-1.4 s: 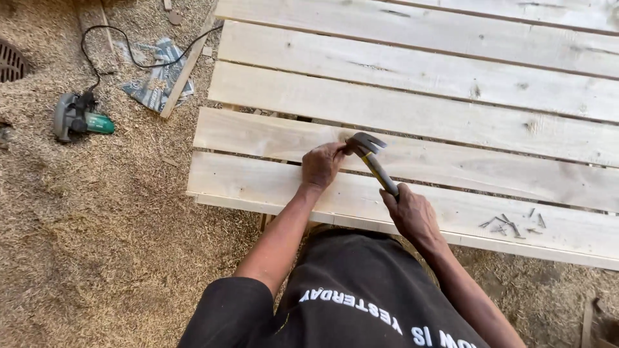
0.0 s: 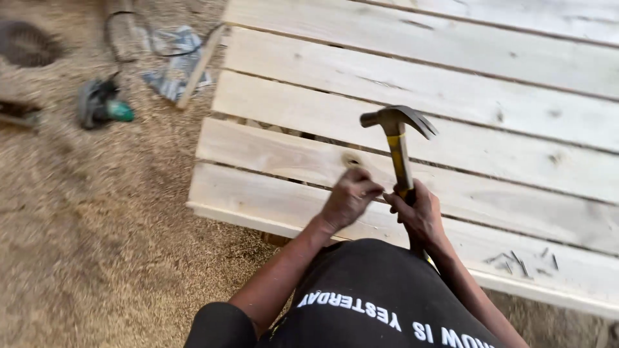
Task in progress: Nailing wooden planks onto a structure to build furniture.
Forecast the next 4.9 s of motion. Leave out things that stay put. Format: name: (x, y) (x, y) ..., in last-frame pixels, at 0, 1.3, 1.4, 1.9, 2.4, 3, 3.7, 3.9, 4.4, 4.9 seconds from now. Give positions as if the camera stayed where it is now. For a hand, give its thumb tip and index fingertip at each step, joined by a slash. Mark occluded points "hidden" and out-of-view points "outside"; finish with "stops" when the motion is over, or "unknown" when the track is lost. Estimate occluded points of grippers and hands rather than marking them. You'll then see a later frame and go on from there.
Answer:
yellow and black claw hammer: (401, 166) (436, 152) (433, 146) (418, 149) (463, 203) (463, 203) (463, 203) (463, 203) (463, 203) (451, 214)
steel nail: (381, 197) (372, 114) (373, 117) hidden hidden (361, 111) stops
steel nail: hidden hidden hidden hidden hidden hidden hidden hidden (450, 214) (361, 88)
left hand: (381, 195)/(382, 189) (372, 116)/(372, 112) (372, 117)/(373, 114) (363, 108)/(363, 107) (363, 100)/(363, 97) (454, 149)/(453, 149) (461, 176)/(463, 187) (467, 183)/(470, 191) (440, 216)/(445, 213) (362, 90)/(360, 92)
right hand: (389, 198)/(398, 195) (421, 172)/(426, 176) (421, 165)/(427, 170) (421, 168)/(425, 179) (527, 242)/(530, 233) (529, 234)/(533, 230) (554, 236)/(552, 240) (575, 234)/(570, 236) (450, 215)/(459, 212) (441, 243)/(455, 245)

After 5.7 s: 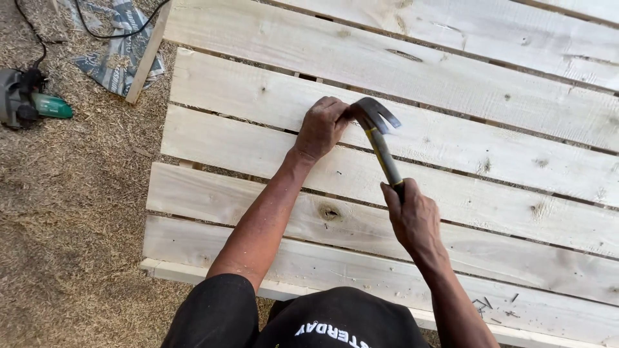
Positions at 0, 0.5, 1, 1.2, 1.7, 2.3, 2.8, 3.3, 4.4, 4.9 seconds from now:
yellow and black claw hammer: (386, 159) (395, 155) (420, 165) (428, 166) (438, 162) (438, 142) (421, 104) (419, 141) (451, 89) (412, 41)
steel nail: hidden hidden (382, 198) (385, 201) (392, 189) (368, 57) (361, 52) (361, 45) stops
left hand: (356, 116)/(352, 112) (350, 116)/(347, 111) (375, 190)/(388, 158) (378, 196)/(393, 159) (386, 191)/(389, 189) (369, 55)/(365, 55) (360, 58)/(358, 41) (389, 154)/(396, 125) outside (359, 1)/outside
right hand: (390, 191)/(401, 200) (391, 185)/(404, 197) (388, 197)/(394, 195) (391, 202)/(398, 197) (399, 190)/(405, 189) (419, 166)/(414, 174) (411, 135)/(418, 146) (386, 176)/(397, 166) (429, 115)/(423, 124) (401, 72)/(411, 89)

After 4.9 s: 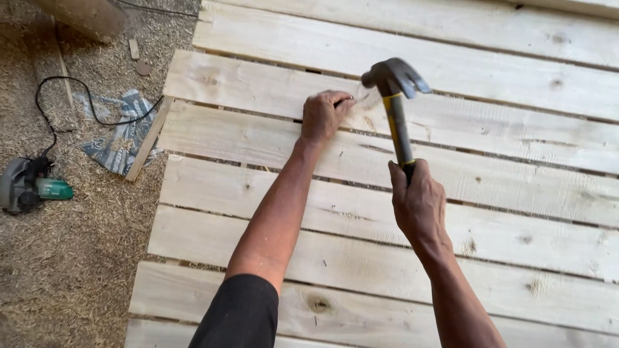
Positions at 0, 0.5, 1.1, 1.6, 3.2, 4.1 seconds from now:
yellow and black claw hammer: (400, 138) (401, 279) (395, 277) (395, 277) (476, 170) (414, 82)
steel nail: (353, 100) (364, 87) (379, 71) stops
steel nail: hidden hidden hidden outside (368, 31) (367, 32)
left hand: (352, 100)/(349, 95) (303, 159)/(296, 134) (291, 222)/(264, 184) (293, 238)/(273, 201) (370, 28)/(366, 29) (368, 31)/(367, 30)
right hand: (391, 168)/(403, 182) (402, 290)/(405, 299) outside outside (478, 184)/(469, 184) (412, 100)/(418, 119)

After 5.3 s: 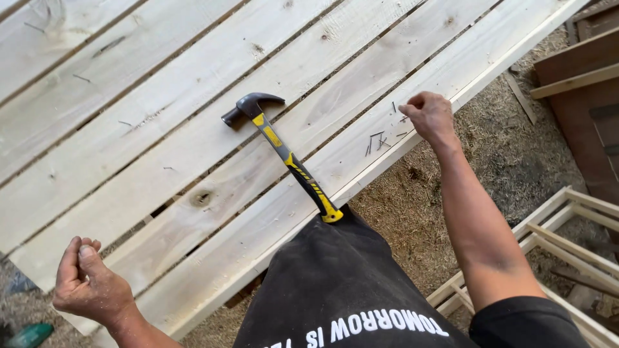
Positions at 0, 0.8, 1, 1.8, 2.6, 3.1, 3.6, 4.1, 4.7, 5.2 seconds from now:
handful of steel nails: (379, 141) (379, 141) (379, 141) (379, 141) (325, 211) (315, 215) (314, 215) (331, 193) (324, 193) (323, 198)
left hand: (87, 259)/(82, 244) (356, 191)/(356, 172) (369, 200)/(373, 184) (330, 201)/(337, 201) (321, 183)/(334, 186) (307, 190)/(320, 191) (305, 189)/(317, 189) (328, 171)/(345, 172) (320, 173)/(333, 172) (321, 175)/(332, 174)
right hand: (400, 108)/(405, 109) (381, 176)/(375, 170) (372, 197)/(365, 193) (382, 118)/(385, 122) (388, 131)/(385, 128) (388, 122)/(390, 119) (386, 125)/(390, 127) (377, 133)/(380, 130) (385, 116)/(389, 116) (393, 124)/(397, 123)

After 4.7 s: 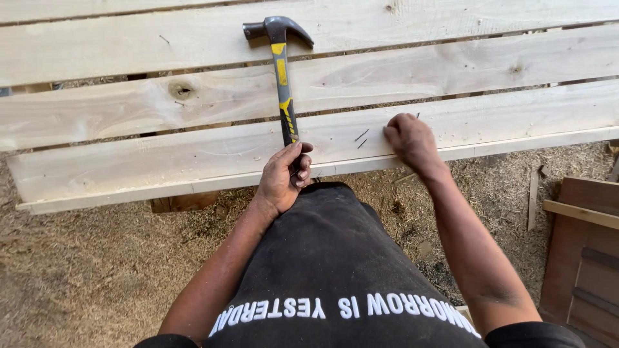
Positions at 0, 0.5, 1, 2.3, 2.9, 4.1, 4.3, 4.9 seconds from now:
yellow and black claw hammer: (284, 97) (284, 97) (284, 97) (284, 97) (241, 117) (63, 166) (64, 161) (65, 148)
handful of steel nails: (296, 172) (293, 175) (301, 176) (229, 201) hidden hidden hidden (104, 177)
left hand: (296, 144)/(308, 150) (296, 147)/(307, 151) (297, 149)/(314, 156) (189, 224)/(197, 210) (19, 155)/(34, 156) (32, 144)/(38, 144) (15, 149)/(21, 144) (20, 174)/(27, 158)
right hand: (386, 129)/(390, 132) (389, 142)/(394, 144) (325, 163)/(325, 162) (217, 204)/(221, 190) (225, 152)/(237, 156) (51, 190)/(73, 189) (50, 188)/(73, 188) (50, 189)/(58, 173)

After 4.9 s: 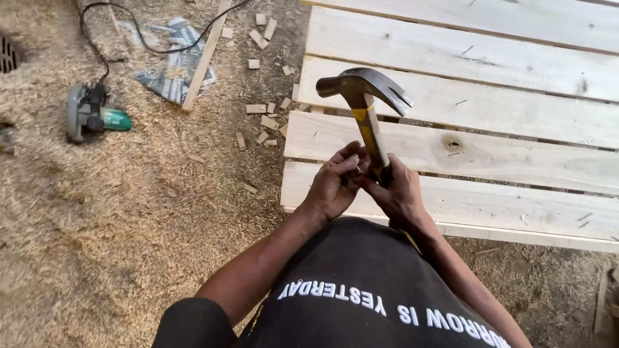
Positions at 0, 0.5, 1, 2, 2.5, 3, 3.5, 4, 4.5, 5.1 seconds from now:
yellow and black claw hammer: (374, 145) (397, 147) (409, 156) (375, 116) (378, 165) (367, 197) (281, 121) (250, 91) (383, 148) (384, 128)
handful of steel nails: (352, 176) (354, 176) hidden hidden (358, 195) (341, 228) hidden hidden hidden hidden
left hand: (356, 159)/(361, 146) (351, 162)/(359, 152) (328, 110)/(332, 113) (324, 91)/(325, 88) (349, 183)/(352, 168) (341, 213)/(347, 203) (244, 166)/(251, 166) (217, 130)/(225, 130) (300, 71)/(301, 75) (379, 64)/(379, 67)
right hand: (361, 179)/(375, 167) (384, 178)/(387, 172) (393, 176)/(396, 175) (375, 145)/(379, 149) (369, 203)/(381, 188) (361, 226)/(370, 213) (260, 153)/(269, 145) (230, 119)/(237, 117) (353, 150)/(355, 154) (359, 130)/(358, 135)

